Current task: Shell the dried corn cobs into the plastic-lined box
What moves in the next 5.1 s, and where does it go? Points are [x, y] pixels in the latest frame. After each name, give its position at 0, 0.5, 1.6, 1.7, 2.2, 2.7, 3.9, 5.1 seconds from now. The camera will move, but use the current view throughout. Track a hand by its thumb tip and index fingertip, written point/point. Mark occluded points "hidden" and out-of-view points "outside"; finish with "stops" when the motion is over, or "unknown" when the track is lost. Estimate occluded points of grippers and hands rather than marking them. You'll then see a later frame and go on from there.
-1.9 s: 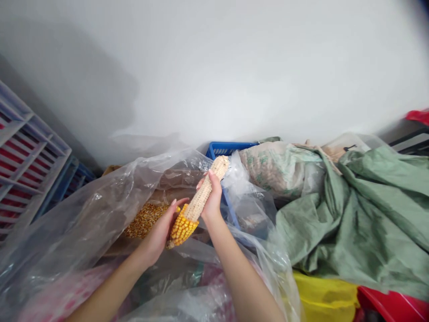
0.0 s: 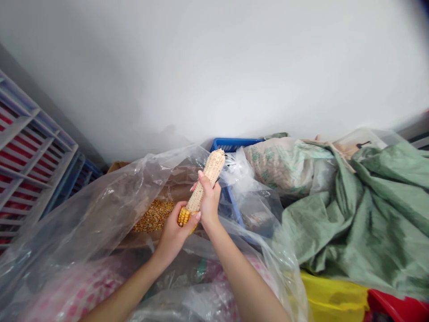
partly shelled dried corn cob: [201, 189] [204, 192] [202, 196] [203, 197] [201, 196] [198, 197] [205, 194] [204, 195]
left hand: [200, 212]/[195, 207] [195, 208]/[197, 203] [191, 204]/[198, 198] [193, 206]/[199, 200] [193, 204]/[198, 205] [189, 204]/[193, 209] [194, 207]/[201, 206] [192, 207]/[201, 205]
right hand: [201, 173]/[199, 182] [207, 170]/[203, 181] [210, 169]/[207, 178] [208, 170]/[204, 179] [211, 169]/[206, 177] [206, 172]/[201, 180] [209, 170]/[206, 179] [209, 171]/[205, 179]

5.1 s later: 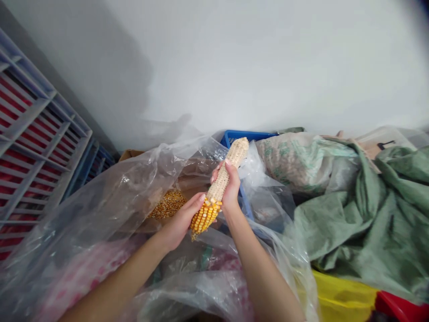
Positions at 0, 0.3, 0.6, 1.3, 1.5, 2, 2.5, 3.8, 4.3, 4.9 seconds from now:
partly shelled dried corn cob: [219, 186] [216, 186] [214, 188] [217, 192] [219, 196] [215, 195] [213, 194] [219, 180] [208, 180] [213, 175]
left hand: [207, 197]/[214, 197] [204, 197]/[211, 196] [203, 197]/[212, 197] [209, 206]/[217, 205] [211, 208]/[218, 210] [207, 200]/[216, 209] [201, 193]/[210, 209] [205, 202]/[199, 186] [206, 202]/[195, 185] [208, 198]/[200, 193]
right hand: [226, 162]/[220, 170] [223, 163]/[216, 172] [220, 162]/[215, 173] [219, 162]/[214, 171] [219, 163]/[211, 173] [217, 165]/[210, 173] [215, 164]/[210, 172] [231, 163]/[224, 171] [213, 166]/[215, 166] [213, 165]/[222, 162]

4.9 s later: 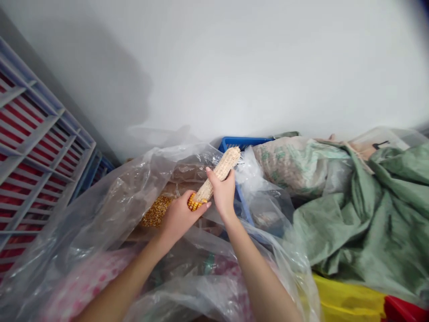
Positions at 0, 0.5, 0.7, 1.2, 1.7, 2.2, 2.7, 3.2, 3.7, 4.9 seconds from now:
partly shelled dried corn cob: [212, 182] [212, 189] [215, 195] stops
left hand: [207, 203]/[199, 199] [195, 194]/[200, 196] [205, 203]/[213, 205] [205, 199]/[215, 203] [210, 209]/[218, 204] [197, 199]/[202, 202] [208, 209]/[211, 206] [206, 207]/[207, 205] [204, 205]/[208, 205] [208, 205]/[209, 207]
right hand: [210, 172]/[220, 169] [213, 171]/[218, 170] [220, 169]/[219, 172] [210, 174]/[211, 172] [217, 171]/[216, 172] [218, 170]/[219, 172] [221, 169]/[220, 173] [220, 171]/[219, 173] [217, 172]/[217, 172] [219, 170]/[219, 169]

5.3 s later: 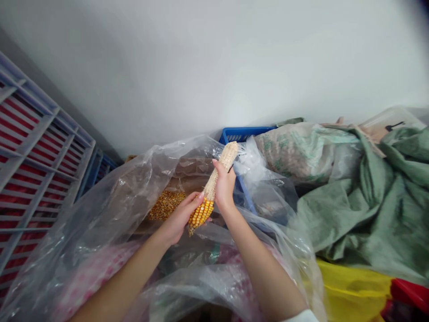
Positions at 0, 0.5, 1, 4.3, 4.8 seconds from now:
partly shelled dried corn cob: [212, 186] [212, 190] [217, 182] [216, 178] [216, 179]

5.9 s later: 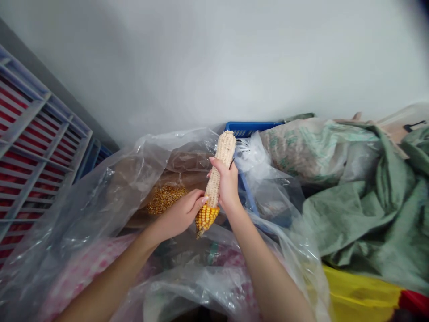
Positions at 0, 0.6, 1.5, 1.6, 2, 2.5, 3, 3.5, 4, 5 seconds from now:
left hand: [207, 197]/[212, 203] [213, 207]/[215, 210] [197, 182]/[207, 193] [204, 190]/[210, 198] [203, 188]/[208, 189] [207, 195]/[215, 192] [206, 195]/[209, 187] [209, 192]/[212, 186] [207, 192]/[209, 184] [198, 187]/[202, 186]
right hand: [212, 158]/[216, 160] [204, 163]/[209, 164] [205, 159]/[210, 161] [206, 159]/[211, 160] [212, 156]/[214, 159] [213, 155]/[215, 159] [219, 152]/[218, 156] [218, 152]/[221, 156] [219, 152]/[219, 157] [215, 153]/[214, 159]

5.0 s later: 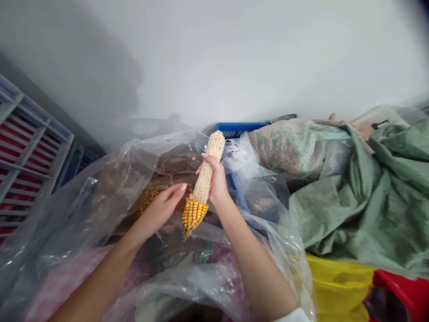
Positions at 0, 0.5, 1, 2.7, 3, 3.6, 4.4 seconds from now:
partly shelled dried corn cob: [204, 182] [202, 185] [199, 183] [203, 199] [203, 202] [198, 202] [207, 191]
left hand: [188, 189]/[193, 188] [185, 189]/[190, 187] [191, 191]/[198, 192] [199, 200]/[203, 197] [205, 212]/[203, 203] [195, 198]/[199, 196] [200, 196]/[201, 198]

